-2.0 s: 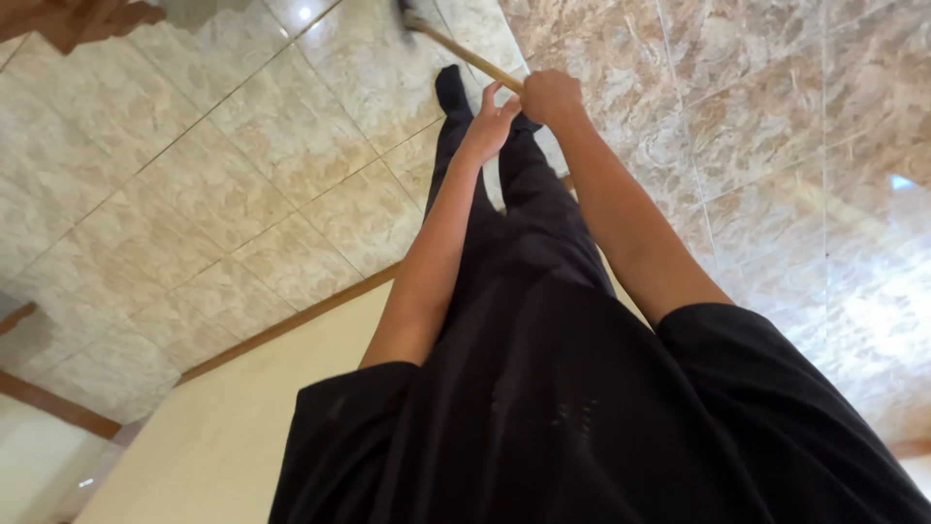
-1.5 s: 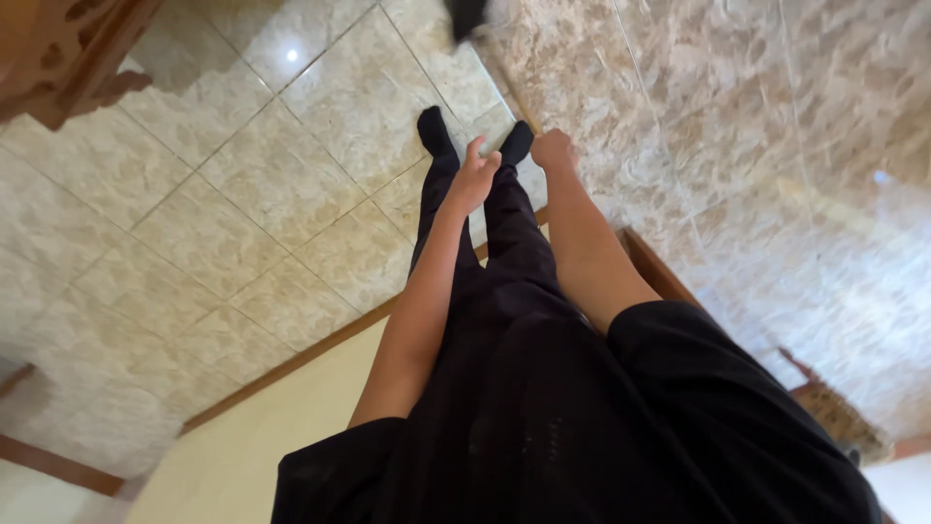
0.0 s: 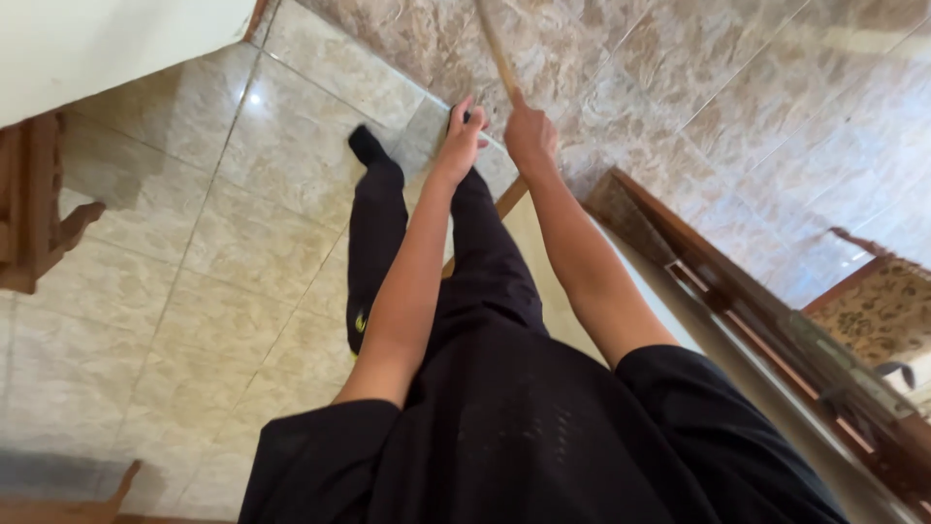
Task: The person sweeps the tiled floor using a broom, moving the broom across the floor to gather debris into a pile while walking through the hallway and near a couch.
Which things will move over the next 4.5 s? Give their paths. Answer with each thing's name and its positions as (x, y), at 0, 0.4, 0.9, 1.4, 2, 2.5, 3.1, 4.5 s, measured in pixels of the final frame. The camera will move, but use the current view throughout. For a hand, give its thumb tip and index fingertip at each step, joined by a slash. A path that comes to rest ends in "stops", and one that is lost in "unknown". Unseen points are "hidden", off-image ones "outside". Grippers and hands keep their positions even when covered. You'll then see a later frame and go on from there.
broom with wooden handle and black bristles: (492, 41) (377, 44) (481, 84) (376, 61) (467, 82) (502, 133) (468, 110) (528, 117)
left hand: (478, 113)/(471, 100) (446, 123)/(433, 117) (433, 127)/(435, 123) (416, 156)/(408, 137) (454, 165)/(440, 137) (468, 177)/(456, 153) (504, 194)/(488, 170) (469, 179)/(471, 146)
right hand: (518, 119)/(517, 95) (445, 123)/(444, 105) (482, 169)/(484, 164) (426, 154)/(423, 143) (461, 172)/(469, 153) (525, 197)/(520, 192) (482, 191)/(486, 183) (515, 174)/(507, 183)

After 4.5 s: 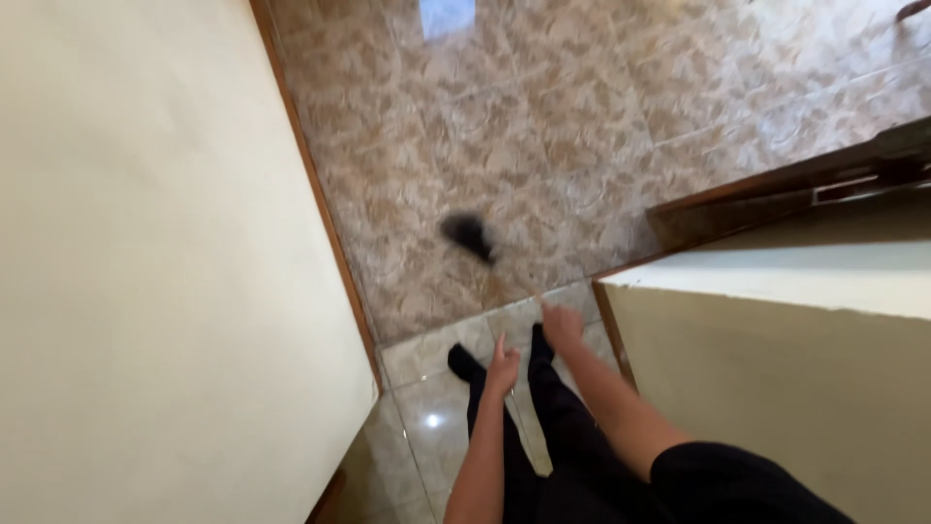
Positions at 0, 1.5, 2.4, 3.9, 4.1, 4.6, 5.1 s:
broom with wooden handle and black bristles: (512, 277) (453, 251) (412, 245) (463, 240) (455, 230) (417, 269) (465, 227)
left hand: (517, 344)/(502, 326) (465, 332)/(455, 326) (460, 328)/(445, 325) (503, 291)/(502, 288) (486, 281)/(485, 276) (463, 298)/(463, 282) (489, 279)/(491, 266)
right hand: (543, 310)/(548, 319) (486, 323)/(485, 299) (467, 283)/(458, 272) (495, 303)/(503, 291) (479, 297)/(483, 282) (469, 290)/(461, 283) (484, 287)/(486, 268)

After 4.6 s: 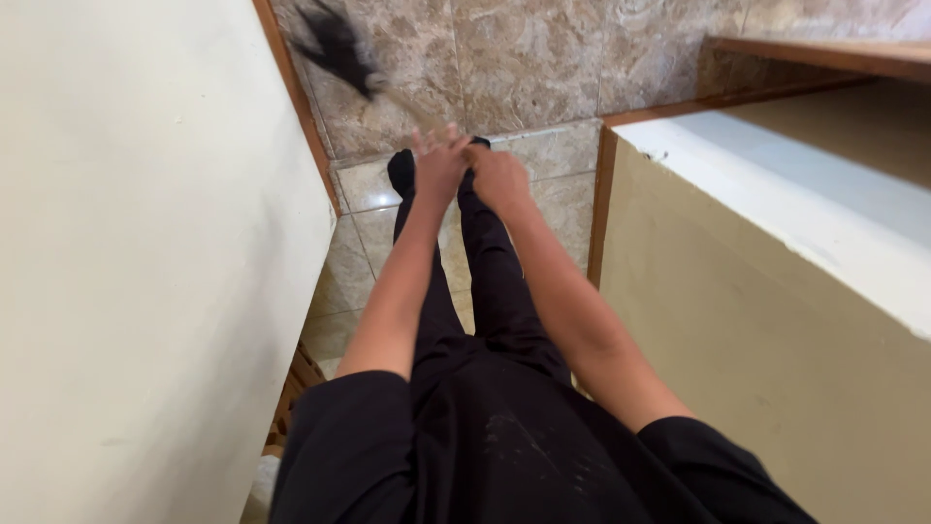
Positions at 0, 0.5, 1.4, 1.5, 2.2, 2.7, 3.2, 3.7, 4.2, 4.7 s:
broom with wooden handle and black bristles: (407, 112) (492, 67) (479, 90) (486, 74) (447, 149) (490, 88) (415, 142) (557, 83) (407, 97) (560, 129)
left hand: (463, 159)/(466, 137) (508, 152)/(515, 134) (513, 165)/(520, 148) (508, 156)/(514, 141) (475, 195)/(486, 178) (503, 162)/(518, 152) (470, 178)/(478, 162) (545, 165)/(549, 151) (487, 172)/(478, 168) (544, 185)/(542, 179)
right hand: (480, 167)/(470, 152) (506, 176)/(513, 147) (515, 179)/(519, 165) (507, 175)/(511, 159) (481, 199)/(483, 196) (505, 178)/(515, 167) (478, 183)/(485, 187) (574, 168)/(581, 168) (474, 196)/(479, 181) (605, 177)/(599, 175)

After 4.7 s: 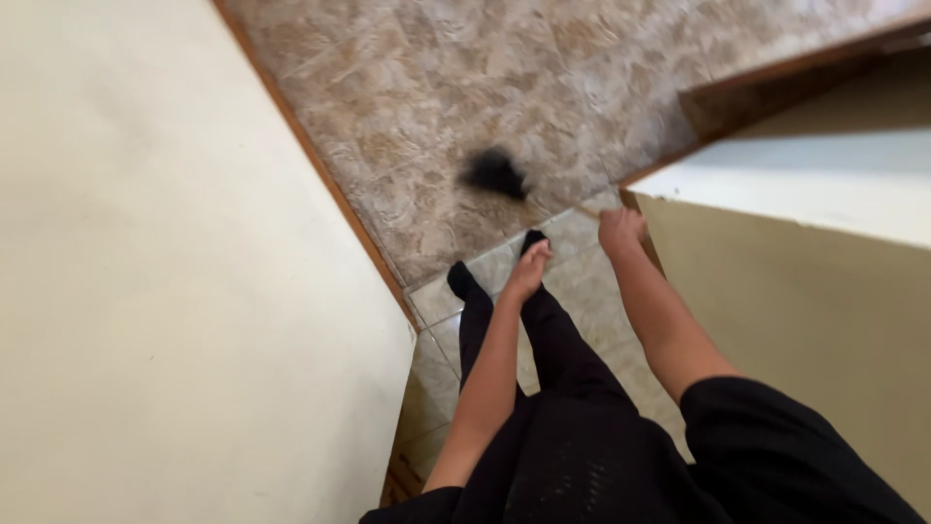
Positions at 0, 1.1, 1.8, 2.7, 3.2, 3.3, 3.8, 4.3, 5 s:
broom with wooden handle and black bristles: (554, 199) (572, 175) (676, 146) (654, 119) (582, 129) (573, 106) (474, 147) (415, 152) (532, 47)
left hand: (547, 243)/(549, 240) (561, 224)/(549, 220) (636, 218)/(624, 213) (622, 190)/(608, 187) (568, 188)/(559, 190) (560, 189)/(551, 190) (522, 185)/(503, 191) (473, 174)/(467, 174) (483, 140)/(480, 143)
right hand: (606, 223)/(603, 223) (548, 224)/(556, 222) (650, 214)/(661, 207) (637, 195)/(645, 184) (575, 183)/(572, 191) (574, 180)/(576, 173) (522, 202)/(519, 187) (491, 182)/(482, 169) (556, 114)/(556, 91)

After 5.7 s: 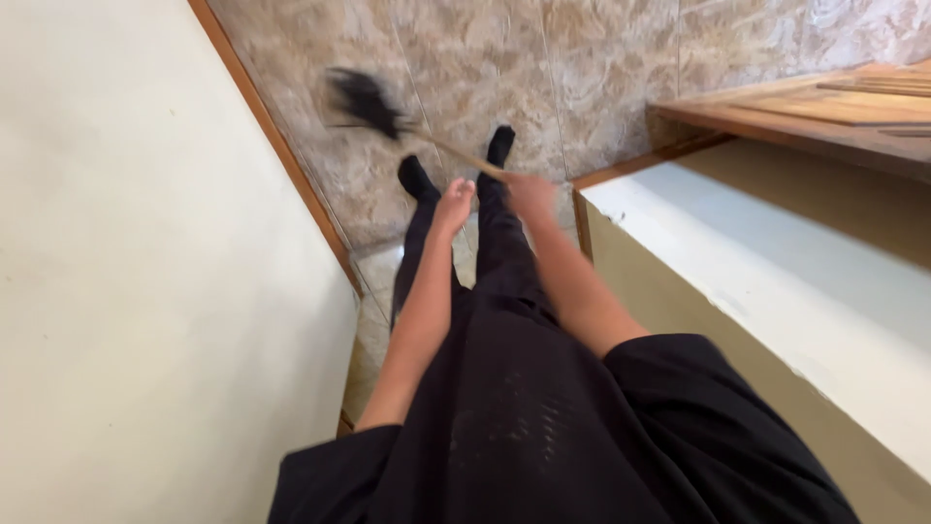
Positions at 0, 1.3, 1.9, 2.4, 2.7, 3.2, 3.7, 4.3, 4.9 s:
broom with wooden handle and black bristles: (444, 147) (385, 102) (554, 15) (350, 29) (249, 62) (476, 9) (340, 53) (461, 46) (347, 22)
left hand: (471, 182)/(461, 178) (467, 133)/(447, 127) (515, 114)/(496, 105) (412, 104)/(401, 103) (325, 99)/(320, 104) (381, 87)/(377, 85) (390, 91)/(378, 99) (393, 100)/(382, 90) (377, 84)/(366, 80)
right hand: (514, 188)/(505, 178) (456, 124)/(445, 115) (601, 74)/(599, 64) (419, 87)/(414, 70) (328, 107)/(326, 96) (500, 72)/(505, 56) (397, 117)/(401, 117) (507, 115)/(498, 97) (396, 86)/(395, 75)

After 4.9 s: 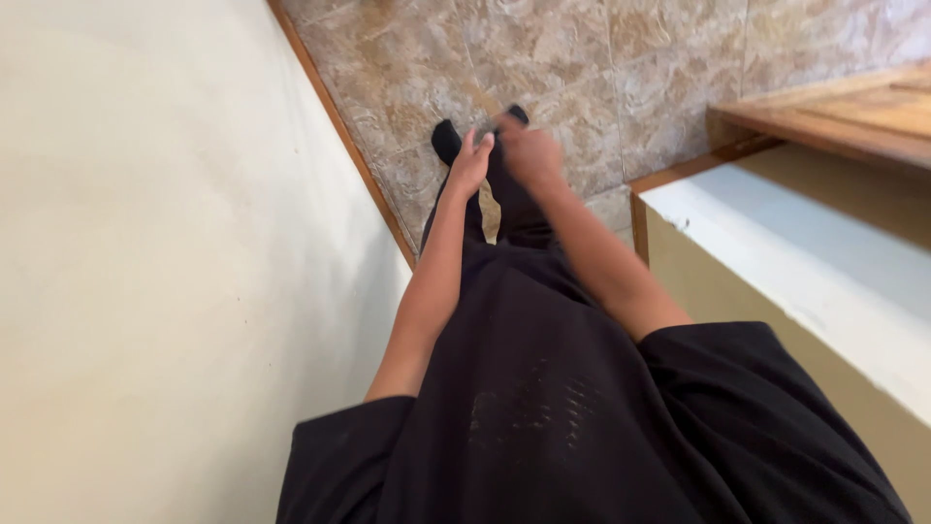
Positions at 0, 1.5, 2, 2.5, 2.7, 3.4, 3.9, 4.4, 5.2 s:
broom with wooden handle and black bristles: (468, 84) outside outside outside outside outside outside outside outside
left hand: (489, 135)/(473, 126) outside/(373, 7) outside outside outside outside outside outside outside
right hand: (509, 137)/(505, 127) (379, 26)/(389, 31) outside outside outside outside outside outside outside

